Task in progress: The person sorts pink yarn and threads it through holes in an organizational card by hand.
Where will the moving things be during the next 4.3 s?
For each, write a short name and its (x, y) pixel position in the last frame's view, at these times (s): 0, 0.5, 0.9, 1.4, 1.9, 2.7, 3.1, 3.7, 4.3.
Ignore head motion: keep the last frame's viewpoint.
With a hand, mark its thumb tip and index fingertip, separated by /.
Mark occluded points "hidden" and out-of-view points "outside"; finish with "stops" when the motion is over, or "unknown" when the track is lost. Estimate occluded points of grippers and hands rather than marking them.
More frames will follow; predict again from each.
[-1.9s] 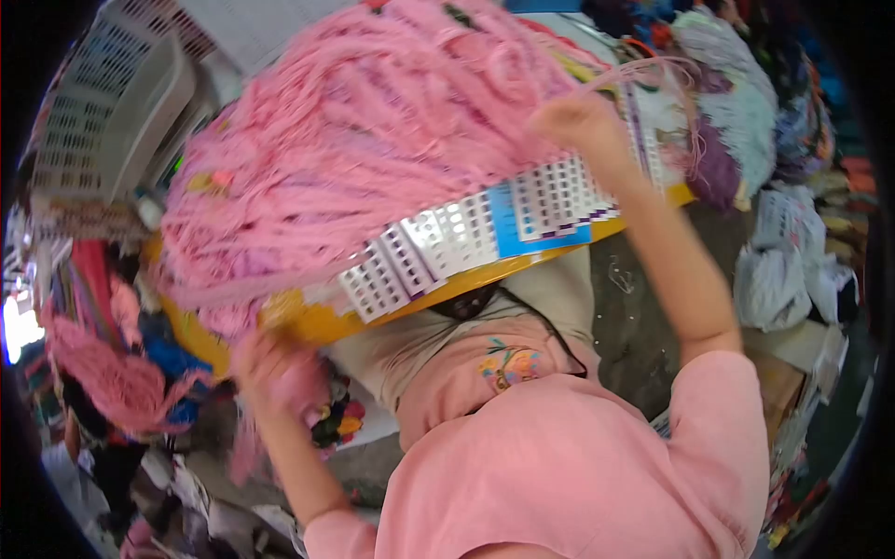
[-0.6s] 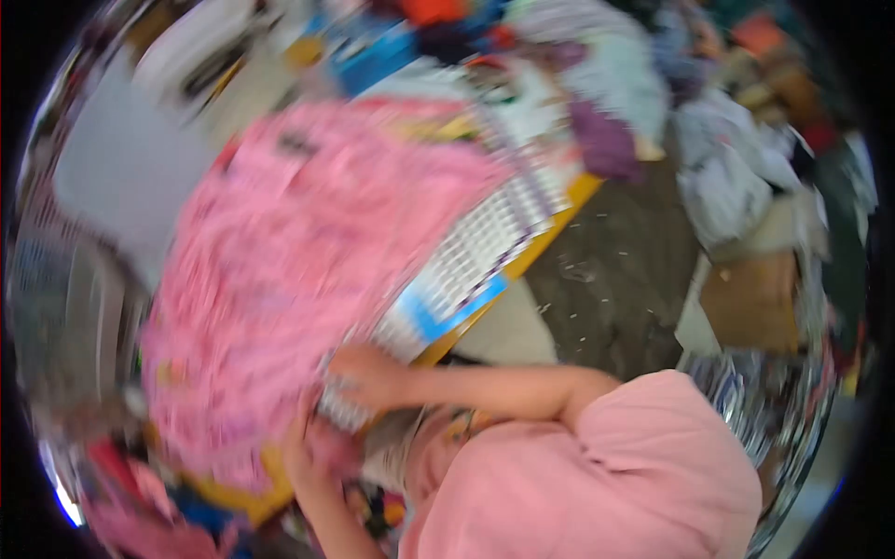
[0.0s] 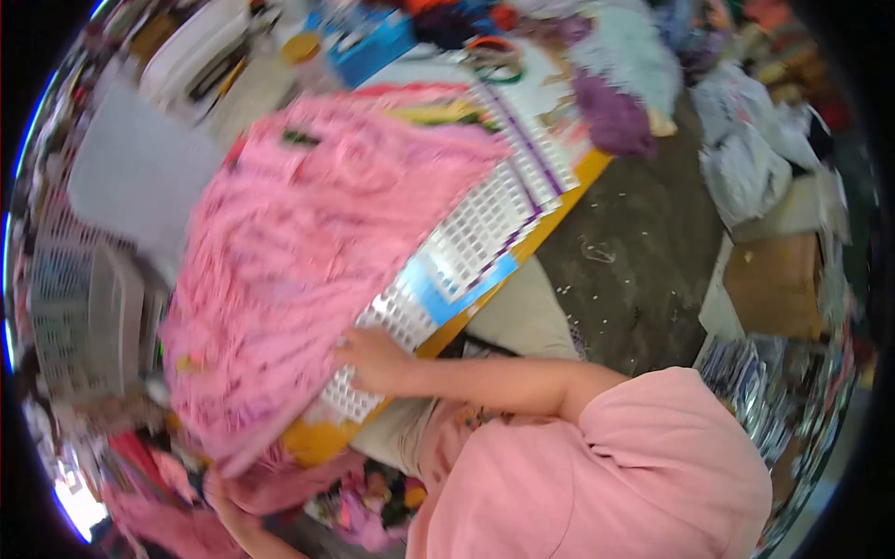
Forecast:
pink yarn skein: (280, 486) (327, 475) (340, 467) (337, 466) (340, 466) (344, 470) (348, 463) (349, 467) (347, 473)
length of pink yarn strands: (284, 416) (271, 432) stops
white and purple punched yarn card: (371, 356) (343, 385) stops
left hand: (209, 474)/(213, 463) (299, 466)/(316, 434) (324, 455)/(339, 422) (328, 450)/(338, 419) (325, 448)/(336, 424) (328, 460)/(345, 426) (334, 450)/(345, 422) (326, 458)/(345, 423) (321, 468)/(344, 434)
right hand: (354, 382)/(338, 356) (353, 410)/(351, 402) (354, 437)/(350, 442) (345, 444)/(337, 447) (351, 432)/(348, 439) (362, 446)/(353, 445) (360, 448)/(345, 445) (361, 436)/(358, 436) (373, 438)/(362, 438)

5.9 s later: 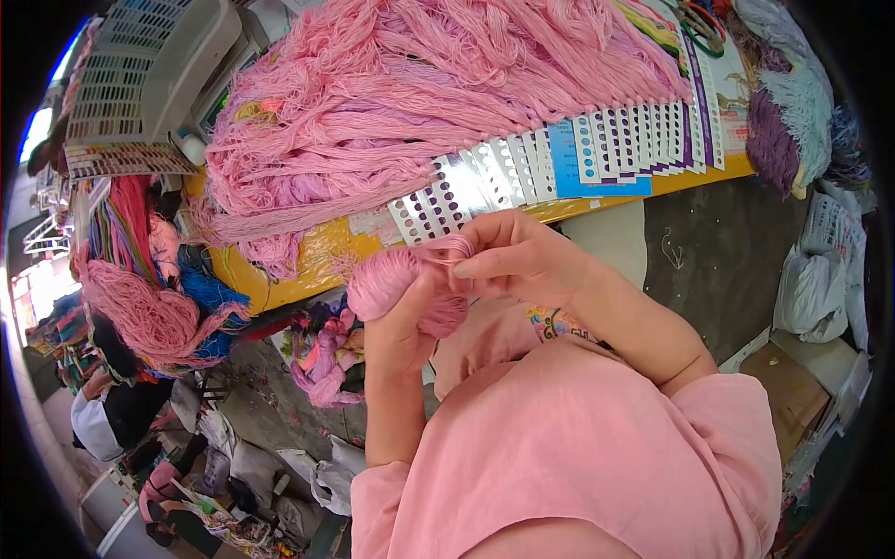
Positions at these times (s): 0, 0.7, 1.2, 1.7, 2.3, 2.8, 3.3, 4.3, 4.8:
pink yarn skein: (403, 288) (331, 330) (405, 216) (408, 201) (403, 204) (377, 228) (251, 296) (390, 294) (394, 302)
length of pink yarn strands: hidden (553, 149) (601, 82) (574, 101) (577, 104) (544, 125) (323, 224) (317, 212) (317, 212)
left hand: (413, 275)/(426, 258) (263, 361)/(258, 354) (437, 186)/(445, 181) (448, 176)/(457, 182) (420, 180)/(429, 176) (375, 186)/(384, 188) (164, 265)/(171, 256) (395, 274)/(437, 241) (394, 281)/(442, 238)
right hand: (468, 267)/(459, 264) (755, 74)/(749, 72) (490, 149)/(492, 147) (469, 196)/(469, 158) (477, 187)/(473, 163) (462, 188)/(465, 157) (460, 188)/(465, 156) (463, 278)/(451, 275) (446, 282)/(440, 283)

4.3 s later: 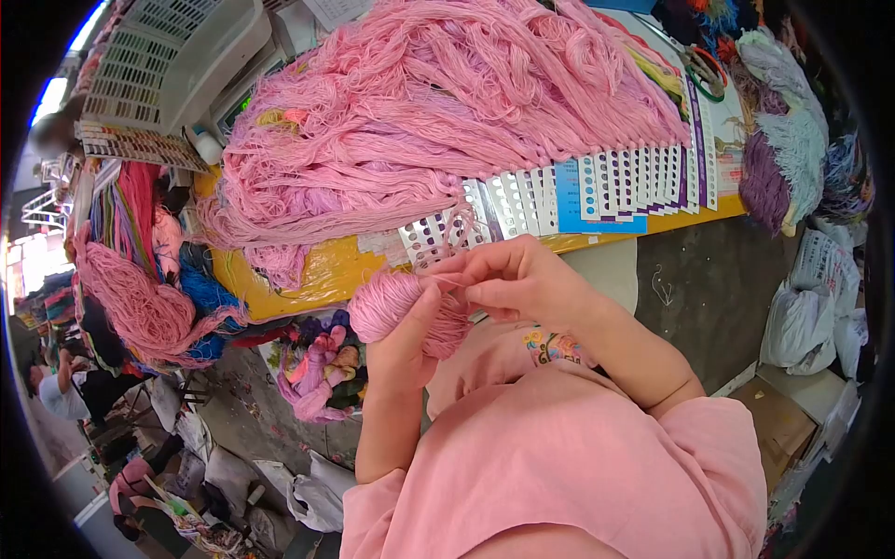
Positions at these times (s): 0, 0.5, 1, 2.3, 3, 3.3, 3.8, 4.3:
pink yarn skein: (406, 310) (412, 318) (411, 310) (422, 304) stops
left hand: (414, 292)/(452, 264) (415, 298)/(460, 262) (426, 284)/(465, 260) (446, 285)/(453, 261) (422, 285)/(461, 258) (416, 282)/(456, 264) (420, 284)/(459, 273) (453, 297)/(460, 271)
right hand: (475, 301)/(463, 297) (460, 303)/(454, 303) (485, 290)/(478, 296) (485, 293)/(479, 289) (467, 290)/(460, 292) (487, 279)/(472, 272) (479, 308)/(460, 298) (489, 304)/(480, 296)

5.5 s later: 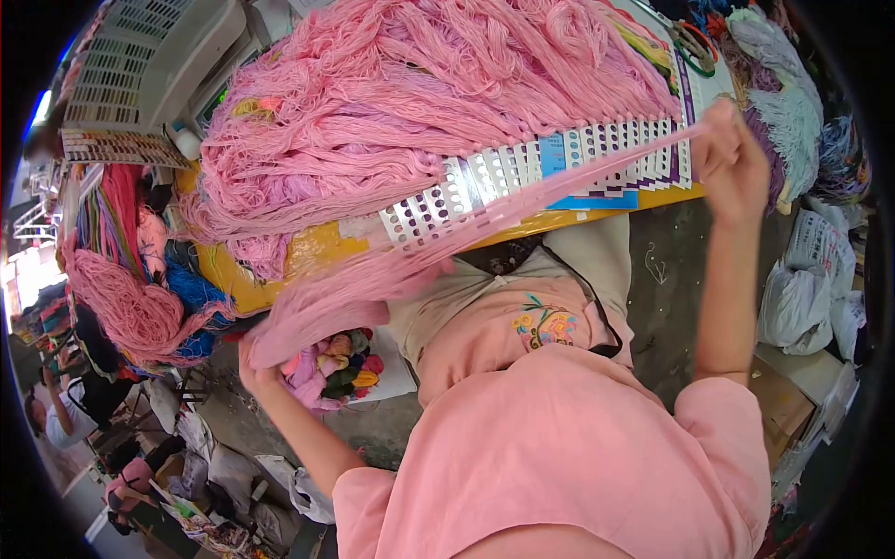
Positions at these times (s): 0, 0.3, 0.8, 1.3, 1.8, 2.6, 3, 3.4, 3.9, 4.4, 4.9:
pink yarn skein: (319, 316) (292, 354) (416, 206) (423, 201) (412, 202) (226, 291) (365, 286) (386, 295) (384, 289) (389, 290) (391, 289)
length of pink yarn strands: (545, 191) (724, 188) (609, 116) (591, 128) (580, 133) (313, 207) stops
white and purple punched yarn card: (459, 193) (459, 193) (482, 194) (483, 192) (482, 192) (475, 200) (482, 184) stops
left hand: (240, 348)/(246, 338) (227, 357)/(234, 341) (473, 178)/(479, 185) (467, 181)/(474, 185) (423, 172)/(433, 165) (142, 252)/(153, 240) (342, 254)/(387, 230) (367, 265)/(423, 233) (411, 267)/(432, 242) stops
right hand: (741, 121)/(738, 124) (812, 102)/(806, 97) (496, 171)/(495, 166) (488, 201)/(483, 170) (486, 186)/(488, 168) (465, 194)/(474, 163) (452, 226)/(455, 220) (438, 264)/(427, 267) (447, 261)/(438, 264) (447, 260)/(433, 264) (451, 276)/(445, 279)

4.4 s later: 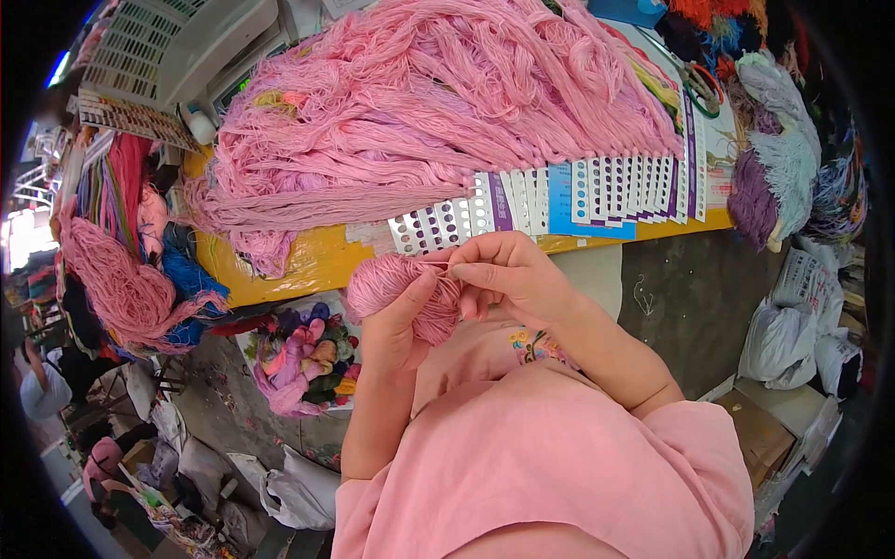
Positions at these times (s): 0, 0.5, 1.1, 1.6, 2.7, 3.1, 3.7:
pink yarn skein: (401, 295) (404, 295) (411, 298) (415, 300) stops
left hand: (429, 275)/(447, 254) (429, 278)/(442, 256) (392, 277)/(439, 264) (395, 276)/(447, 259) (412, 278)/(449, 253) (416, 275)/(454, 250) (422, 272)/(441, 256)
right hand: (462, 271)/(448, 273) (464, 287)/(459, 289) (464, 275)/(449, 274) (462, 285)/(451, 282) (474, 267)/(462, 267) (452, 283)/(445, 284) (458, 279)/(448, 274)

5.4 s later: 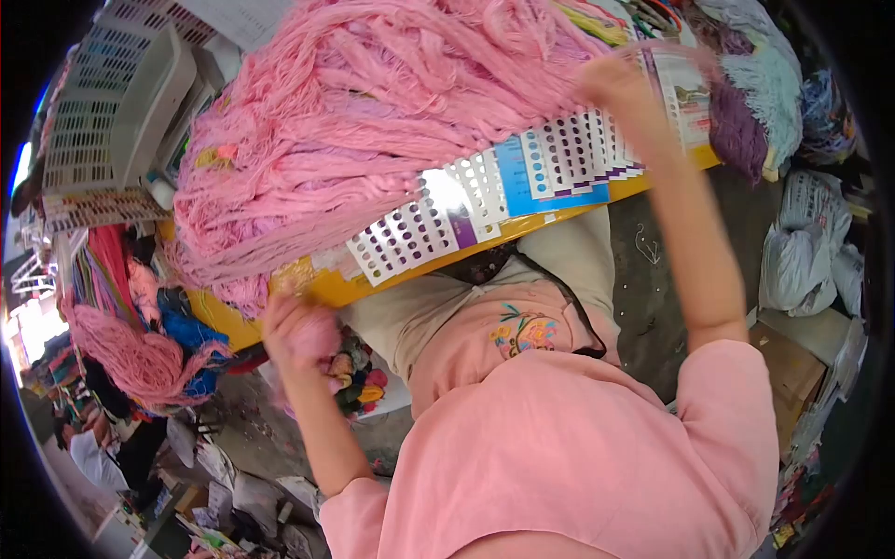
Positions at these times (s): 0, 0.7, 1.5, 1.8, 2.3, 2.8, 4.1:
pink yarn skein: (308, 340) (396, 219) (404, 219) (397, 222) (387, 230) (290, 302) (384, 303)
length of pink yarn strands: (650, 56) (563, 100) (569, 99) (567, 104) (560, 117) (362, 202) (309, 231)
left hand: (267, 309)/(275, 292) (434, 192)/(440, 193) (443, 185)/(447, 190) (421, 184)/(423, 190) (400, 200)/(412, 182) (229, 256)/(238, 242) (366, 276)/(416, 242)
right hand: (601, 87)/(592, 79) (461, 208)/(458, 180) (465, 211)/(457, 177) (467, 204)/(461, 179) (468, 187)/(464, 170) (449, 206)/(453, 175) (431, 273)/(424, 279)

